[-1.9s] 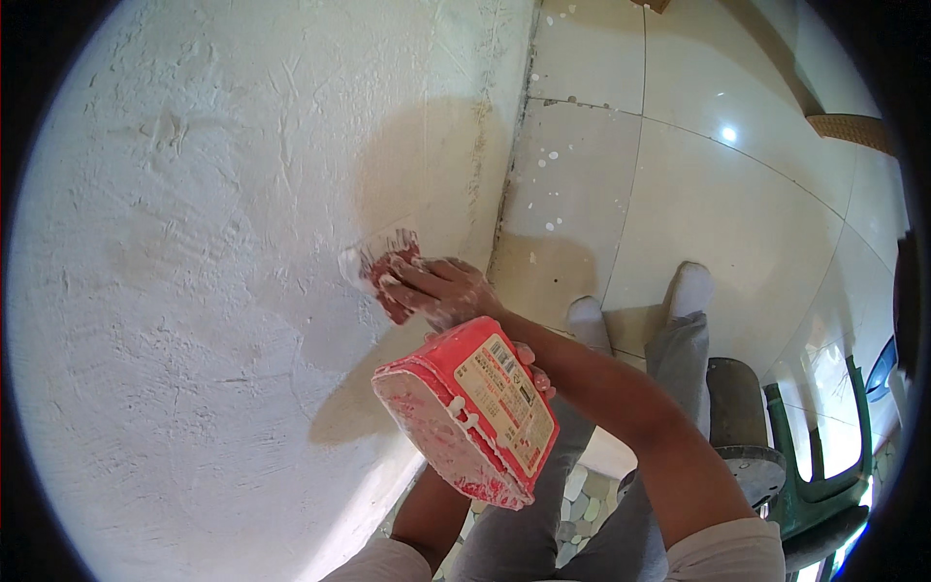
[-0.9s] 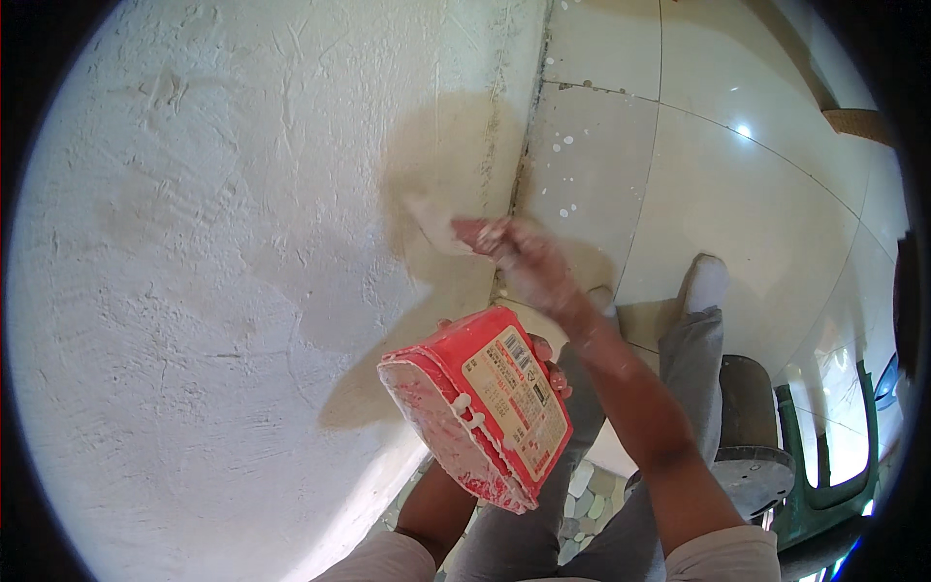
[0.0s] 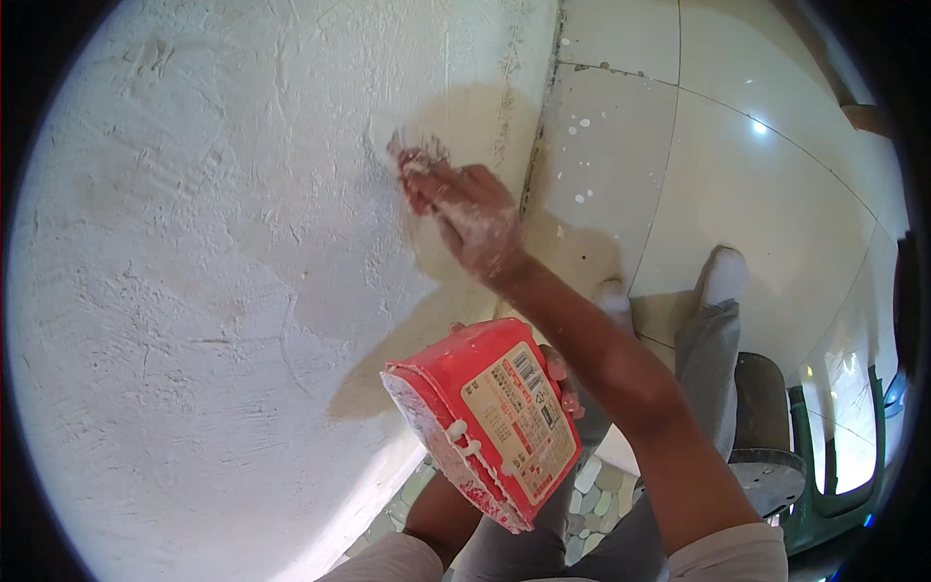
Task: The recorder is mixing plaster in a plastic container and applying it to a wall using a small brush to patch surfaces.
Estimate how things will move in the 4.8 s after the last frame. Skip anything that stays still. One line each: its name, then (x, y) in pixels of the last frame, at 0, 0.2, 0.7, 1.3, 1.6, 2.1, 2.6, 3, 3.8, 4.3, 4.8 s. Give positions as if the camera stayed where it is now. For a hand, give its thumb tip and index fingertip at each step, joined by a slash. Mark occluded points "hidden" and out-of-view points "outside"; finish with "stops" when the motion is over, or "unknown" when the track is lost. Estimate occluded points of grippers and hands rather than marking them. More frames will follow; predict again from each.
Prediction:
red plastic plaster tub: (484, 422) (488, 419) (465, 444) (437, 453) (429, 463) (439, 477) (452, 492) (444, 488) (447, 495) (443, 467) (438, 457)
red plastic putty scraper: (412, 160) (423, 269) (464, 218) (483, 190) (510, 157) (480, 147) (318, 224) (371, 259) (404, 283) (361, 257) (417, 236)
left hand: (443, 348)/(525, 330) (448, 347)/(524, 334) (431, 371)/(502, 363) (409, 381)/(463, 386) (403, 405)/(441, 410) (412, 422)/(449, 430) (425, 433)/(462, 449) (418, 426)/(453, 442) (420, 430)/(464, 447) (411, 386)/(454, 415) (401, 392)/(439, 399)
right hand: (446, 212)/(423, 180) (446, 297)/(417, 277) (507, 221)/(487, 202) (527, 220)/(507, 176) (534, 185)/(519, 150) (521, 192)/(500, 156) (377, 265)/(323, 256) (423, 287)/(380, 276) (425, 311)/(391, 301) (384, 288)/(353, 275) (434, 276)/(416, 255)

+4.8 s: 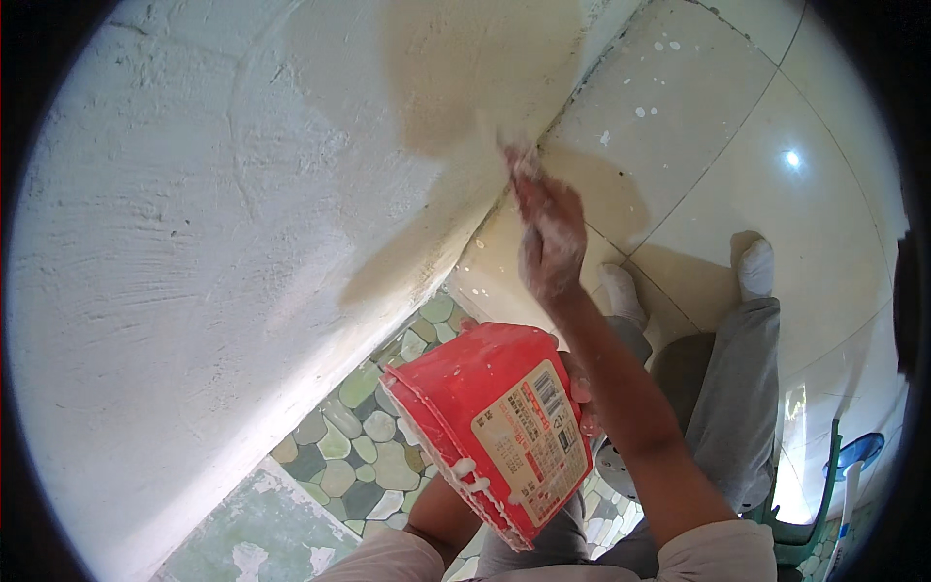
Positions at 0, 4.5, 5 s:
red plastic plaster tub: (492, 429) hidden (525, 507)
red plastic putty scraper: (509, 153) (522, 105) (654, 319)
right hand: (512, 207)/(505, 170) (518, 138)/(517, 119) (664, 339)/(653, 322)

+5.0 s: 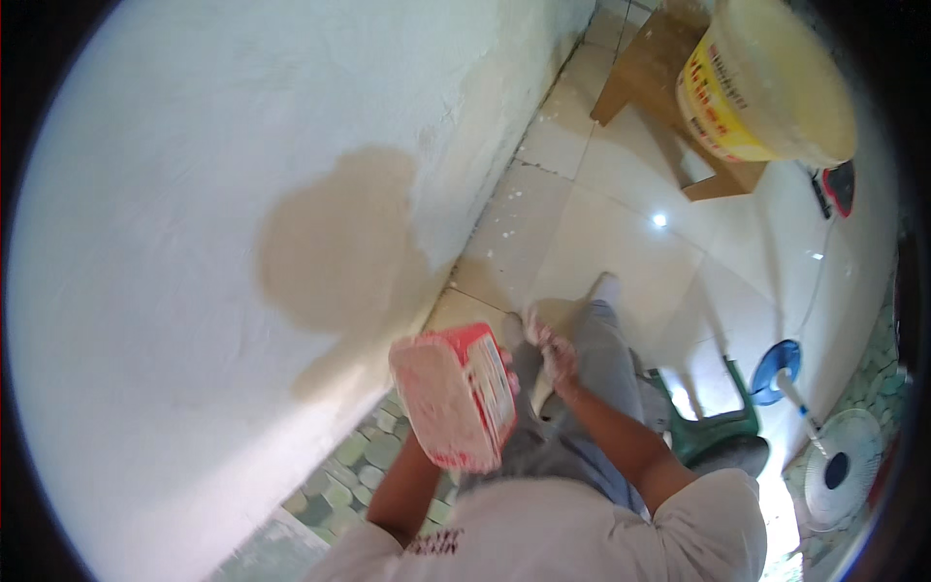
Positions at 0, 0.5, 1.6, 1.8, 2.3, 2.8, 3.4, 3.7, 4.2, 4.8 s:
red plastic plaster tub: (452, 396) (602, 289) (794, 152) (812, 159) (821, 149) (819, 121) (815, 89) (812, 119) (818, 150) (809, 158)
red plastic putty scraper: (535, 327) (851, 201) hidden hidden hidden hidden hidden hidden hidden hidden
left hand: (435, 351)/(485, 344) (485, 250)/(592, 171) (703, 83)/(745, 64) (740, 97)/(764, 68) (762, 99)/(774, 61) unknown
right hand: (543, 337)/(538, 329) (885, 255)/(877, 212) unknown

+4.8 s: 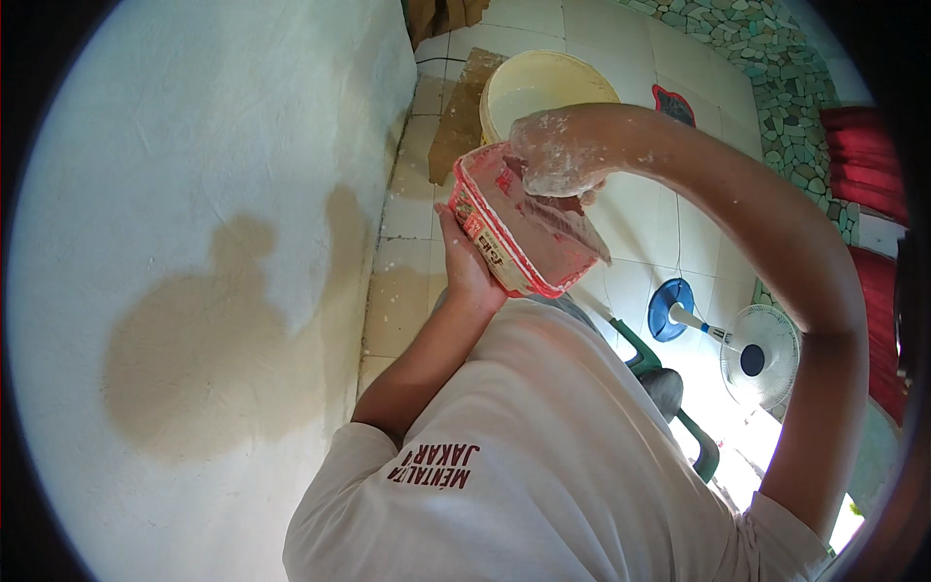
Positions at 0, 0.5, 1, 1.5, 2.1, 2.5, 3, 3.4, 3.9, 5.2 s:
red plastic plaster tub: (524, 221) (527, 231) (520, 228) (511, 222) (485, 225) (433, 225) (440, 215) (438, 211) (433, 220) (436, 231)
red plastic putty scraper: (560, 208) (555, 213) (541, 197) (515, 175) (498, 177) (473, 191) (465, 181) (459, 203) (474, 232) (404, 299)
left hand: (438, 204)/(483, 180) (438, 208)/(487, 183) (429, 205)/(483, 175) (419, 201)/(470, 169) (419, 201)/(458, 163) (396, 183)/(440, 153) (329, 220)/(424, 137) (311, 219)/(392, 165) (308, 262)/(372, 158) (338, 271)/(387, 205)
right hand: (547, 178)/(558, 189) (536, 182)/(558, 184) (540, 190)/(559, 194) (543, 205)/(548, 193) (534, 214)/(534, 194) (523, 238)/(496, 191) (522, 239)/(491, 194) (521, 254)/(511, 227) (513, 264)/(507, 253) (487, 316)/(462, 300)

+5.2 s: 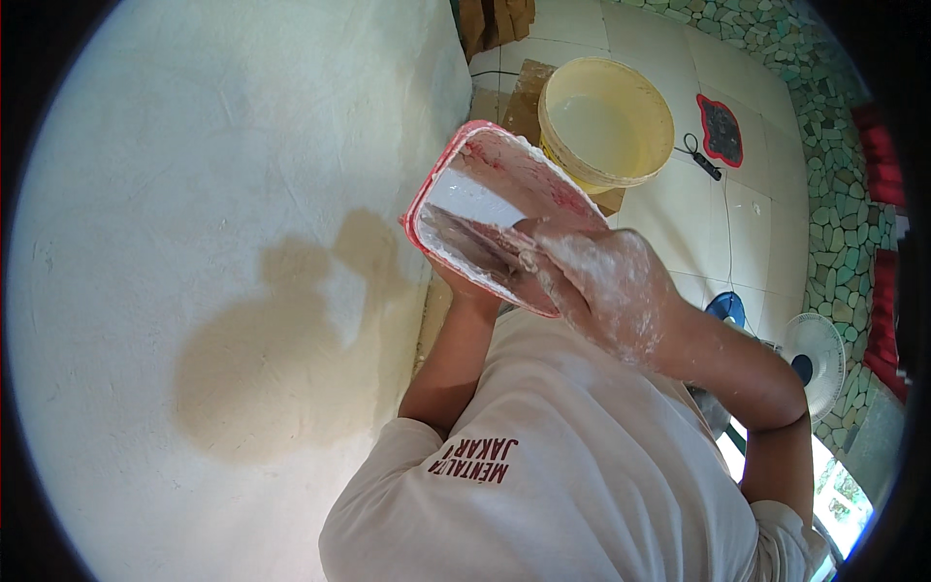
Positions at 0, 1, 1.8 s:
red plastic plaster tub: (502, 214) hidden (497, 265)
red plastic putty scraper: (480, 244) (438, 289) (520, 295)
right hand: (556, 264)/(534, 244) (490, 309)/(474, 291) (574, 299)/(572, 284)

